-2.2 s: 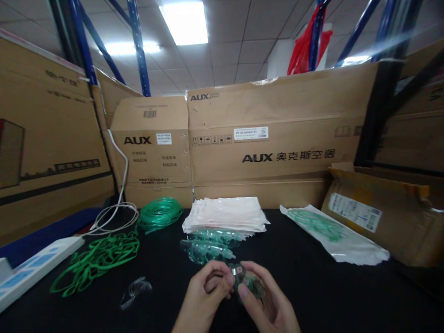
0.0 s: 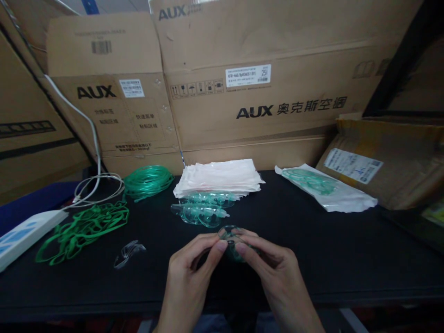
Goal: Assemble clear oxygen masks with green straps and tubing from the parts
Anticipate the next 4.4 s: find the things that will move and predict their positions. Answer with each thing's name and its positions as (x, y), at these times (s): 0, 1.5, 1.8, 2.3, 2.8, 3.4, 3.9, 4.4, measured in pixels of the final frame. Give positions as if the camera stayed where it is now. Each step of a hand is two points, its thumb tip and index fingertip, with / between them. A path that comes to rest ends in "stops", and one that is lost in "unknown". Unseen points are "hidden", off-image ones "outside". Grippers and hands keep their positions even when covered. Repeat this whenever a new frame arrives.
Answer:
clear oxygen mask: (234, 243) (233, 237) (244, 244) (241, 248) (238, 249) (234, 250) (235, 252) (237, 255)
left hand: (226, 243)/(232, 237) (217, 229)/(225, 237) (223, 244)/(235, 244) (226, 250)/(239, 251) (225, 244)/(233, 236) (229, 247)/(235, 241) (234, 250)/(237, 244) (116, 230)/(119, 228)
right hand: (235, 244)/(230, 233) (244, 254)/(237, 231) (254, 243)/(241, 239) (249, 257)/(246, 245) (248, 257)/(246, 246) (242, 260)/(238, 230) (236, 259)/(239, 240) (238, 260)/(239, 239)

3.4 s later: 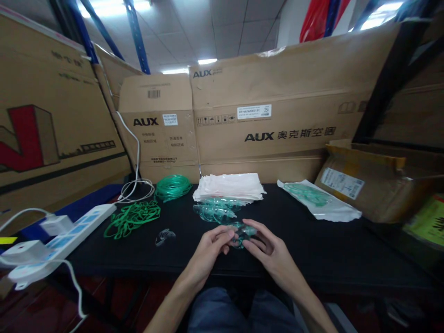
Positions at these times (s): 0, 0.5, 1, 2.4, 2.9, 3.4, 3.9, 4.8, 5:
clear oxygen mask: (240, 235) (241, 237) (242, 240) (265, 229) (263, 228) (255, 234) stops
green elastic strap: hidden hidden hidden (228, 230) (203, 233) stops
left hand: (236, 231)/(241, 231) (240, 232)/(242, 233) (156, 219)/(157, 218) (211, 241)/(218, 234) (242, 236)/(244, 240) (244, 238)/(248, 238) (244, 238)/(248, 240) (243, 237)/(244, 219) (245, 240)/(249, 231)
right hand: (245, 241)/(243, 223) (241, 242)/(244, 232) (242, 241)/(244, 231) (269, 224)/(266, 230) (266, 225)/(260, 228) (259, 235)/(254, 234) (258, 235)/(254, 232) (253, 241)/(251, 235) (252, 242)/(252, 223)

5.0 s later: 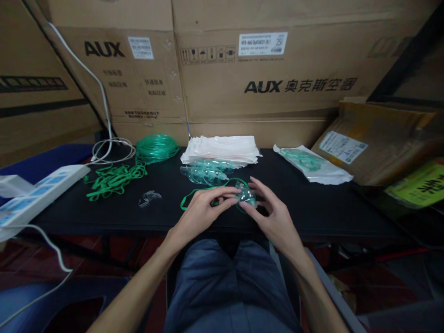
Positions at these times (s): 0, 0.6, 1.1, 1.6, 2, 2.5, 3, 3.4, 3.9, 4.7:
clear oxygen mask: (245, 196) (237, 200) (240, 201) (235, 201) (239, 203) (255, 215) (261, 203) (252, 204) (254, 203) (243, 212)
green elastic strap: (189, 197) (190, 196) (222, 202) (232, 197) (228, 204) (225, 226) (215, 244) (234, 251) (235, 249) (230, 238)
left hand: (236, 201)/(241, 192) (236, 207)/(238, 194) (234, 207)/(235, 198) (229, 204)/(230, 197) (233, 208)/(237, 193) (244, 185)/(253, 185) (251, 193)/(249, 192) (240, 200)/(246, 200) (234, 202)/(238, 199) (235, 203)/(239, 198)
right hand: (243, 203)/(245, 184) (238, 199)/(234, 200) (246, 196)/(244, 200) (262, 191)/(263, 195) (238, 208)/(243, 188) (255, 222)/(252, 205) (265, 213)/(266, 197) (253, 212)/(252, 197) (254, 211)/(254, 197) (250, 218)/(246, 207)

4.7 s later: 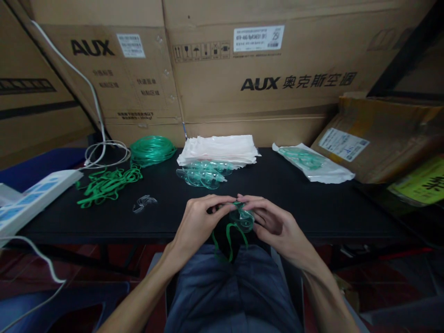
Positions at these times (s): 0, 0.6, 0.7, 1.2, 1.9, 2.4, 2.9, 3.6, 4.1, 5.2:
clear oxygen mask: (242, 216) (242, 219) (242, 217) (247, 208) (243, 216) (242, 212) (242, 204) (245, 194) stops
green elastic strap: (229, 245) (226, 249) (227, 245) (210, 205) (197, 196) (222, 207) (218, 199) (217, 204) (218, 207) (214, 203)
left hand: (234, 207)/(238, 202) (233, 208)/(237, 203) (230, 206)/(234, 196) (187, 193)/(189, 178) (242, 211)/(245, 204) (237, 209)/(241, 202) (237, 203)/(238, 197) (239, 203)/(240, 205) (237, 204)/(239, 207) (171, 149)/(164, 149)
right hand: (249, 224)/(245, 212) (236, 204)/(237, 207) (238, 199)/(238, 204) (253, 196)/(248, 199) (248, 203)/(242, 206) (268, 200)/(265, 205) (260, 201)/(258, 191) (244, 196)/(243, 187) (242, 198)/(242, 185) (239, 204)/(239, 197)

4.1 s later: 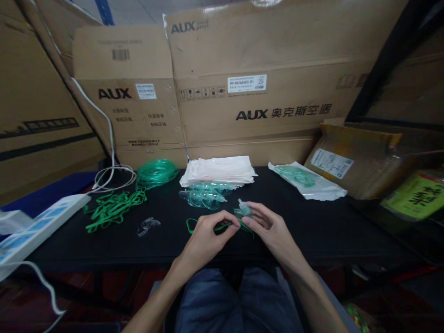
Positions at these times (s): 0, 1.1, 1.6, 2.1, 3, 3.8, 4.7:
clear oxygen mask: (243, 215) (244, 213) (245, 214) (243, 214) (245, 214) (325, 225) (241, 200)
green elastic strap: (219, 228) (215, 224) (216, 223) (214, 224) (215, 223) (294, 257) (262, 244)
coiled green oxygen tube: hidden (163, 171) (154, 158) (159, 167) (144, 136) (223, 231) (225, 235)
left hand: (237, 224)/(239, 227) (174, 171)/(167, 172) (154, 140)/(151, 144) (165, 165)/(158, 163) (138, 135)/(137, 136) (219, 261)/(229, 251) (204, 229)/(205, 224)
right hand: (240, 218)/(241, 206) (238, 224)/(238, 217) (239, 224)/(238, 217) (238, 223)/(238, 218) (239, 223)/(238, 217) (330, 210)/(313, 215) (236, 207)/(235, 202)

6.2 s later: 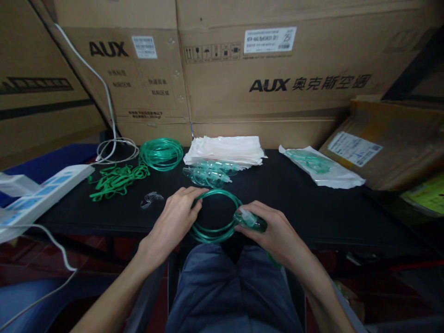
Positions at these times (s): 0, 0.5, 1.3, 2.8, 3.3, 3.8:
clear oxygen mask: (249, 219) (255, 223) (266, 212) (258, 233) (253, 229) (249, 244)
green elastic strap: (273, 259) (280, 251) (292, 235) hidden hidden (259, 257)
coiled green oxygen tube: (214, 216) (215, 215) (216, 207) hidden (218, 209) (216, 208)
left hand: (201, 200)/(208, 191) (226, 241)/(236, 223) (228, 227)/(244, 217) unknown
right hand: (237, 228)/(234, 216) (238, 223)/(237, 222) (257, 211)/(258, 220) (244, 232)/(243, 238) (241, 224)/(228, 233) (246, 227)/(239, 236)

